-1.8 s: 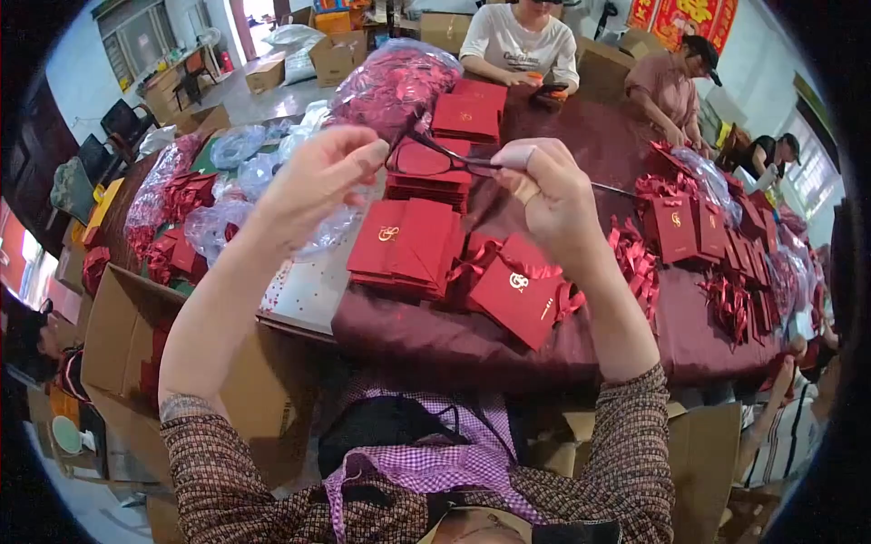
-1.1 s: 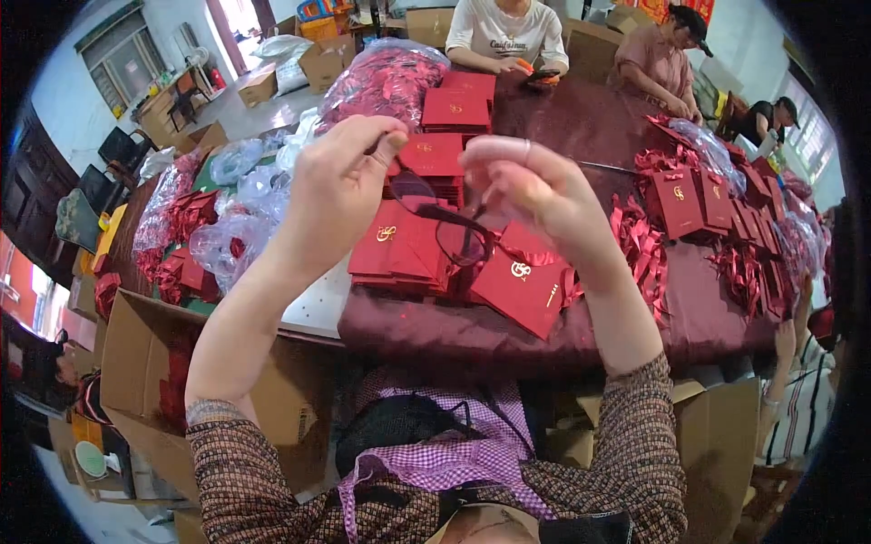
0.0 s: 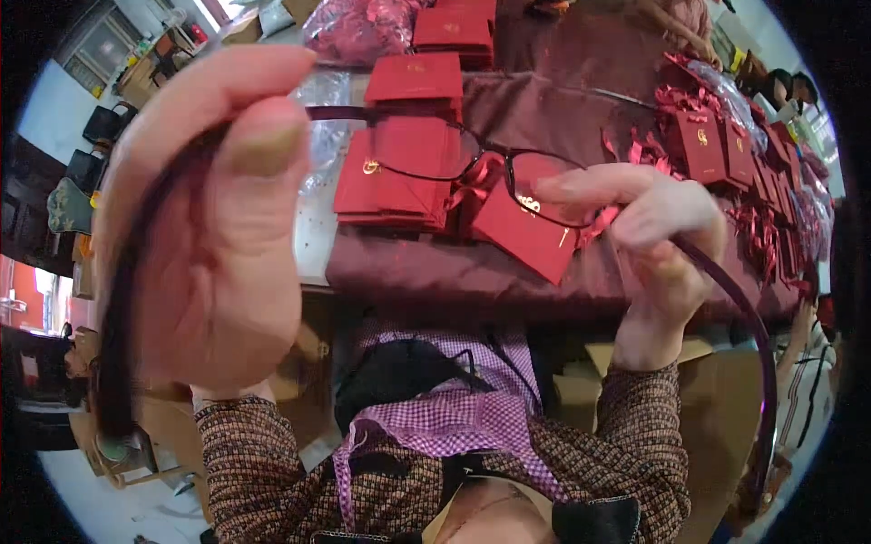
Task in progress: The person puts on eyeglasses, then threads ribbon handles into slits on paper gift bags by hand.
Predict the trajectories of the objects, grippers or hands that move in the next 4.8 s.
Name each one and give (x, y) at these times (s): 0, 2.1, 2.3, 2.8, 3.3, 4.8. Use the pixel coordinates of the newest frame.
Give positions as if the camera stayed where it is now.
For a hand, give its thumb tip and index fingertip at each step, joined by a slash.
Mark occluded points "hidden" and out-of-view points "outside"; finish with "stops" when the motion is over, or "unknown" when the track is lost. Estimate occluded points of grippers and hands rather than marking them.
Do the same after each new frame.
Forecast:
red paper gift bag with gold logo: (531, 224) (531, 224) (531, 224) (531, 224) (531, 224) (528, 206)
red satin ribbon: (593, 226) (593, 226) (593, 226) (593, 226) (593, 226) (576, 238)
left hand: (283, 106)/(276, 64) (382, 259)/(281, 203) (217, 389)/(162, 340) (203, 353)/(149, 343) (310, 261)/(361, 231) (513, 161)/(514, 148)
right hand: (659, 252)/(618, 228) (752, 313)/(753, 322) (738, 304)/(746, 303) (717, 296)/(726, 274) (654, 201)/(643, 166) (543, 163)/(546, 159)

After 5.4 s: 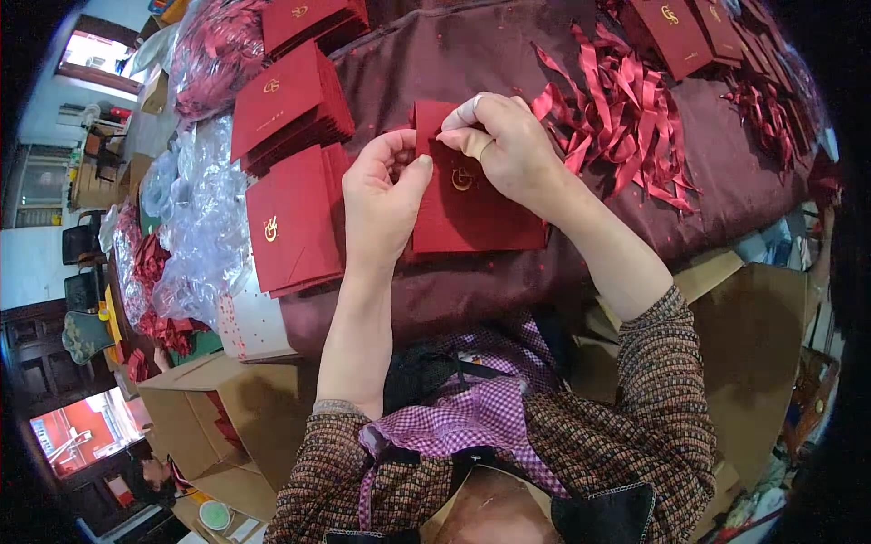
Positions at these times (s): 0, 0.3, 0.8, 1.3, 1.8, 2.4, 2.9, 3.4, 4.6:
red paper gift bag with gold logo: (475, 188) (470, 196) (478, 200) (480, 193) (477, 208) (491, 201) (491, 229) (497, 256) (509, 313)
red satin ribbon: (444, 137) (445, 142) (445, 144) (443, 145) (447, 146) (453, 146) (460, 147) (474, 165) (498, 203)
left hand: (427, 156)/(423, 133) (429, 159)/(424, 135) (432, 162)/(428, 143) (429, 160)/(425, 137) (438, 166)/(434, 147) (436, 155)/(436, 144) (435, 161)/(436, 158) (445, 175)/(446, 169) (466, 201)/(471, 221)
right hand: (446, 138)/(458, 131) (450, 144)/(458, 138) (455, 143)/(465, 143) (464, 143)/(468, 138) (468, 151)/(467, 146) (470, 151)/(465, 140) (479, 169)/(466, 151) (502, 184)/(493, 170) (505, 244)/(503, 198)

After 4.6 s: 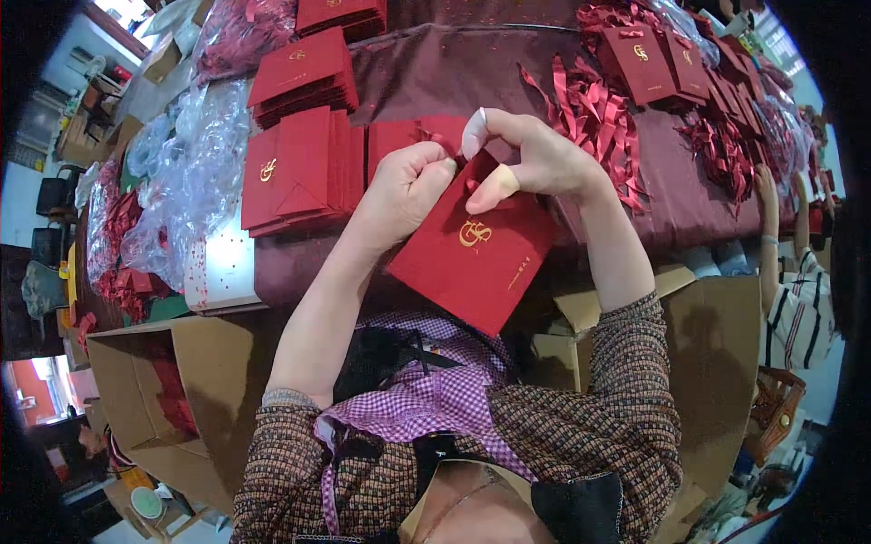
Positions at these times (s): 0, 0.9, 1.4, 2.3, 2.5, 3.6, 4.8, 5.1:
red paper gift bag with gold logo: (476, 245) (474, 201) (465, 242) stops
red satin ribbon: (471, 177) (483, 144) hidden hidden hidden (459, 148) (476, 146) (510, 148)
left hand: (445, 163)/(447, 183) (478, 136)/(456, 114) (449, 133)/(443, 131) (450, 195)/(455, 190) (454, 195)/(461, 188) (531, 259)/(528, 247) outside/(569, 509) (475, 245)/(463, 218)
right hand: (475, 197)/(477, 160) (473, 67)/(479, 46) (438, 90)/(447, 67) (431, 125)/(438, 86) (434, 133)/(413, 106) (535, 165)/(488, 157) (493, 134)/(500, 126) (521, 104)/(519, 93)

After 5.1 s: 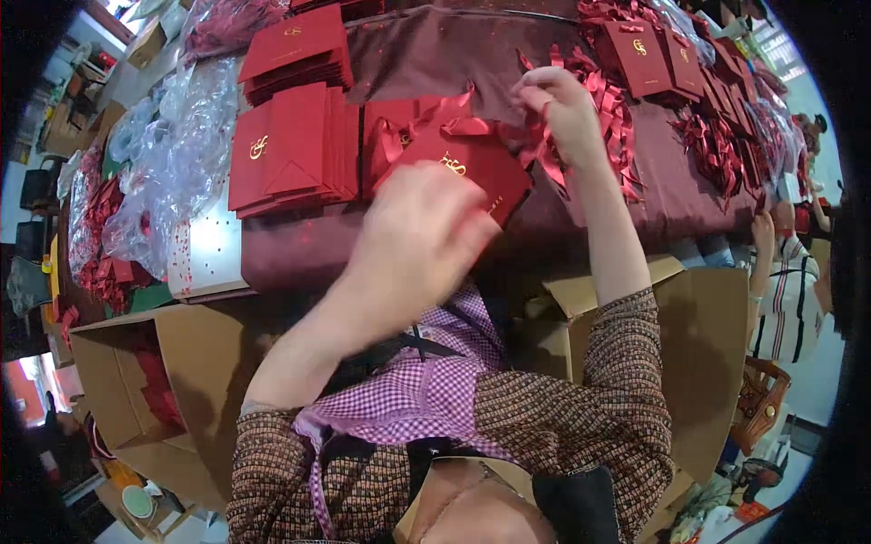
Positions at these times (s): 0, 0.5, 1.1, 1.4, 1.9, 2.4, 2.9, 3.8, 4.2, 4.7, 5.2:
red paper gift bag with gold logo: (470, 166) (465, 184) (453, 167) (456, 157) (465, 141) (465, 140) (471, 175) (514, 284) (478, 340) (496, 261) (472, 222)
red satin ribbon: (510, 132) (529, 151) (456, 125) (458, 121) (463, 123) (459, 128) (447, 152) (380, 199) (350, 222) (459, 171) (479, 175)
left hand: (481, 227)/(470, 198) (424, 169)/(407, 147) (413, 174)/(414, 149) (411, 173)/(413, 149) (414, 177)/(412, 153) (414, 184)/(416, 166) (396, 213)/(401, 206) (414, 237)/(439, 228) (306, 155)/(325, 159) (398, 230)/(421, 202) (422, 183)/(440, 163)
right hand: (524, 89)/(522, 79) (580, 123)/(566, 96) (451, 160)/(452, 149) (448, 165)/(452, 154) (434, 176)/(444, 169) (437, 187)/(447, 179) (427, 223)/(440, 209) (458, 252)/(458, 215) (454, 326)/(466, 320) (502, 208)/(503, 208) (543, 133)/(501, 121)

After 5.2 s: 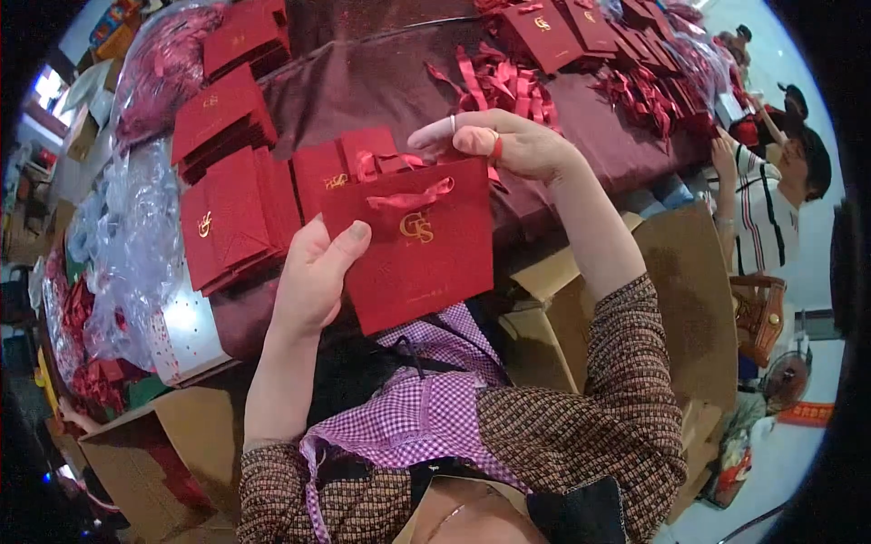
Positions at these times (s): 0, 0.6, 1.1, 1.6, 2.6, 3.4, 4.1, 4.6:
red paper gift bag with gold logo: (415, 245) (418, 243) (408, 241) (418, 125) (607, 35) (412, 29) (414, 60) (414, 60)
red satin ribbon: (411, 199) (429, 208) (397, 182) (467, 99) outside (478, 12) (409, 33) (409, 33)
red paper gift bag with gold logo: (346, 166) (346, 166) (346, 166) (346, 166) (346, 166) (346, 166) (358, 180) (395, 183)
red satin ribbon: hidden hidden hidden hidden hidden hidden (448, 186) (467, 184)
pile of red satin ribbons: (501, 88) (501, 88) (501, 88) (501, 88) (499, 116) (524, 122) (507, 105) (507, 105)
left hand: (359, 222)/(372, 198) (376, 224)/(389, 206) (360, 219)/(372, 198) (292, 168)/(332, 153) (472, 68)/(442, 69) (532, 226)/(537, 191) (353, 194)/(326, 184) (350, 178)/(327, 156)
right hand: (457, 142)/(418, 141) (446, 132)/(441, 138) (460, 115)/(464, 125) (477, 156)/(460, 131) (627, 64)/(624, 59) (448, 49)/(439, 36) (456, 184)/(451, 173) (392, 147)/(390, 137)

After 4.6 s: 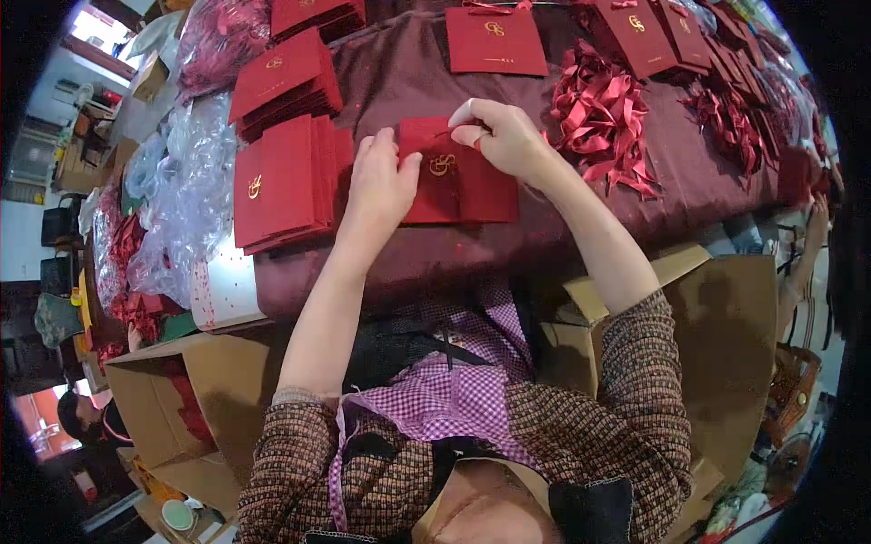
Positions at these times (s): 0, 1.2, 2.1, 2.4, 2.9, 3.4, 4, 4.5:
red paper gift bag with gold logo: (457, 170) (454, 167) (446, 175) (450, 179) (482, 177) (492, 179) (479, 166) (473, 165)
red satin ribbon: (533, 184) (528, 138) (412, 129) (453, 140) (528, 165) (486, 126) (442, 108) (510, 129)
left hand: (412, 157)/(391, 130) (409, 136)/(413, 117) (405, 138)/(406, 123) (412, 138)/(414, 120) (449, 134)/(446, 127) (446, 127)/(449, 127) (391, 105)/(413, 121) (418, 146)/(413, 143)
right hand: (459, 131)/(458, 120) (438, 129)/(444, 120) (428, 125)/(439, 122) (418, 126)/(429, 118) (459, 123)/(465, 115) (460, 105)/(452, 101) (506, 89)/(506, 88) (494, 78)/(485, 65)

